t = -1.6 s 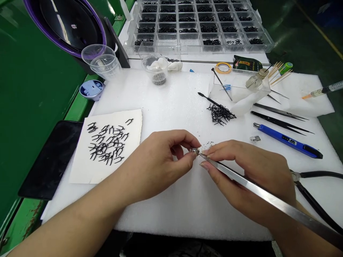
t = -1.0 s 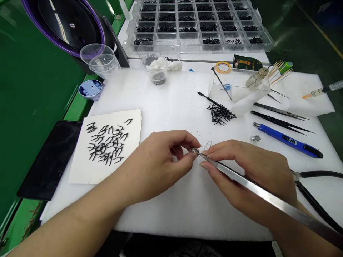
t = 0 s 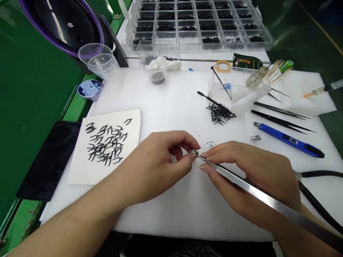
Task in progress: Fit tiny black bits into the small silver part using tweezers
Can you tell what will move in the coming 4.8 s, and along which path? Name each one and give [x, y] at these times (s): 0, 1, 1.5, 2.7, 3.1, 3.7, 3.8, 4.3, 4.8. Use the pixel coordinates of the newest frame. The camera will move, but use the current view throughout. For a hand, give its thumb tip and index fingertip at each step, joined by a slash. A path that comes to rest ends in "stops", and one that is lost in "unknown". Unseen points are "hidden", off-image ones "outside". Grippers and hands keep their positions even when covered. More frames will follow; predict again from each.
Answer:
long silver tweezers: [271, 201] [271, 202] [283, 163] [261, 172] [261, 173] [262, 173] [262, 173] outside [263, 145]
small square silver cap: [256, 138] [256, 138] [256, 138] [256, 138] [256, 138] [256, 138] [256, 138] [256, 138] [246, 135]
left hand: [197, 155]/[201, 155] [194, 158]/[201, 157] [195, 157]/[200, 154] [201, 162]/[203, 158] [201, 162]/[205, 158] [201, 162]/[204, 158] [201, 162]/[205, 158] [199, 159]/[198, 153] [202, 160]/[196, 150]
right hand: [208, 164]/[208, 169] [210, 167]/[208, 173] [218, 157]/[222, 148] [216, 171]/[219, 164] [214, 169]/[217, 165] [215, 170]/[218, 162] [215, 170]/[218, 161] [328, 133]/[321, 134] [260, 143]/[248, 133]

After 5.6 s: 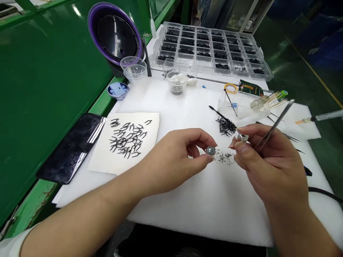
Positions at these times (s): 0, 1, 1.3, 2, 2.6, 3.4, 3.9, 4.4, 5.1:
long silver tweezers: [268, 136] [239, 161] [242, 163] [271, 141] [242, 137] [250, 140] [240, 142] [243, 142] [235, 144]
small square silver cap: [242, 137] [214, 153] [213, 154] hidden hidden hidden hidden hidden hidden
left hand: [215, 157]/[217, 151] [209, 158]/[216, 155] [209, 158]/[216, 155] [211, 158]/[212, 153] [213, 156]/[211, 151] [217, 151]/[214, 143] [215, 154]/[216, 147] [216, 157]/[217, 150] [213, 159]/[216, 154]
right hand: [235, 146]/[236, 133] [218, 162]/[217, 154] [213, 162]/[215, 158] [248, 148]/[257, 148] [232, 137]/[231, 135] [227, 140]/[224, 136] [224, 142]/[216, 142] [227, 142]/[220, 139] [219, 145]/[212, 145]

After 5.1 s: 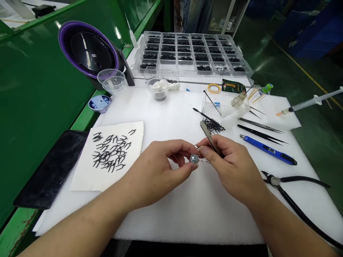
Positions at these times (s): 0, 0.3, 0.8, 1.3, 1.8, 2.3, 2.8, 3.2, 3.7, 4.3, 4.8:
long silver tweezers: [215, 145] [224, 146] [221, 148] [222, 147] [223, 158] [223, 158] [219, 163] stops
small rounded silver part: [195, 158] [194, 158] [194, 158] [194, 159] [192, 156] [193, 157] [193, 160] [195, 163] [196, 165] stops
tiny black plastic bit: [199, 148] [200, 149] [200, 151] [202, 152] [205, 156] [205, 157] [201, 163] [200, 166] stops
left hand: [195, 163]/[198, 158] [196, 163]/[198, 157] [195, 163]/[198, 159] [196, 164]/[200, 159] [192, 161]/[196, 156] [191, 161]/[194, 157] [188, 163]/[194, 159] [187, 166]/[195, 163] [189, 166]/[196, 165] stops
right hand: [201, 148]/[195, 149] [202, 149]/[201, 146] [202, 154]/[200, 151] [204, 156]/[200, 154] [206, 160]/[203, 160] [206, 163]/[202, 161] [204, 167]/[206, 173] [205, 169]/[207, 176] [204, 170]/[204, 175] [205, 169]/[203, 174] [206, 171]/[201, 174]

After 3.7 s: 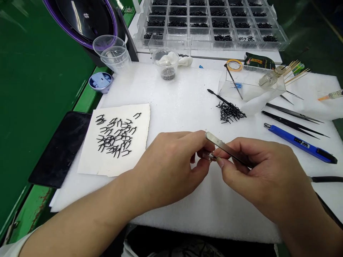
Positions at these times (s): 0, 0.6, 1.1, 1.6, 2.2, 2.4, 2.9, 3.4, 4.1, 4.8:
long silver tweezers: [239, 157] [238, 157] [237, 157] [231, 156] [227, 161] [227, 160] [225, 159] [226, 156] stops
small rounded silver part: [211, 156] [211, 157] [211, 157] [209, 158] [204, 162] [204, 162] [203, 160] [204, 159] stops
left hand: [202, 157]/[211, 156] [203, 157]/[212, 154] [202, 158]/[213, 155] [201, 157]/[207, 157] [196, 161]/[208, 161] [197, 159]/[209, 160] stops
right hand: [221, 162]/[219, 168] [221, 161]/[219, 166] [222, 163]/[216, 166] [217, 163]/[216, 169] [213, 166]/[218, 178] [214, 166]/[219, 177] [213, 164]/[218, 176] [215, 164]/[217, 172] [213, 161]/[218, 173] [213, 162]/[218, 171]

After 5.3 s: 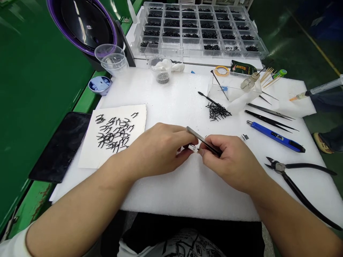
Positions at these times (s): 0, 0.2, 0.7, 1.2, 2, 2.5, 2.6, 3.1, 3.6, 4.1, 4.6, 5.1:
long silver tweezers: [213, 147] [219, 143] [227, 130] [229, 129] [228, 133] [230, 130] [230, 131] [234, 130] [234, 129] [229, 137] [231, 136] [229, 134]
small rounded silver part: [193, 148] [189, 142] [193, 156] stops
tiny black plastic bit: [199, 149] [205, 146] [211, 137] [212, 135] [208, 137] [210, 135] [210, 135] [213, 134] [213, 134] [205, 132] [207, 131] [207, 130]
left hand: [187, 148]/[196, 146] [186, 146]/[193, 143] [188, 157]/[199, 157] [190, 160]/[200, 155] [190, 158]/[197, 157] [190, 157]/[195, 158] [190, 156]/[195, 159] [191, 156]/[195, 156] [190, 156]/[194, 157] [202, 135]/[198, 138] [208, 135]/[202, 135] [210, 139]/[202, 138]
right hand: [203, 153]/[208, 161] [206, 148]/[210, 155] [208, 137]/[210, 142] [214, 134]/[209, 137] [208, 138]/[205, 140] [210, 137]/[206, 138] [210, 137]/[206, 139] [212, 136]/[209, 136] [212, 135]/[209, 136] [208, 135]/[206, 141] [208, 135]/[207, 143] [206, 135]/[201, 136]

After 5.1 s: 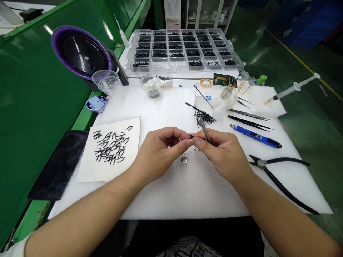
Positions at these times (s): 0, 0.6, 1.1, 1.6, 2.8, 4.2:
long silver tweezers: [209, 138] [247, 156] [249, 185] [245, 187] [243, 188] [239, 162]
tiny black plastic bit: [191, 137] [180, 136] [184, 143] [185, 146] [188, 150] [191, 154]
left hand: [195, 145]/[189, 144] [184, 142]/[177, 143] [186, 147]/[185, 142] [187, 148]/[185, 147] [187, 154]/[187, 153] [187, 155]/[188, 158]
right hand: [190, 142]/[187, 143] [209, 160]/[205, 158] [215, 177]/[215, 172] [213, 177]/[212, 173] [212, 176]/[211, 173] [206, 159]/[209, 156]

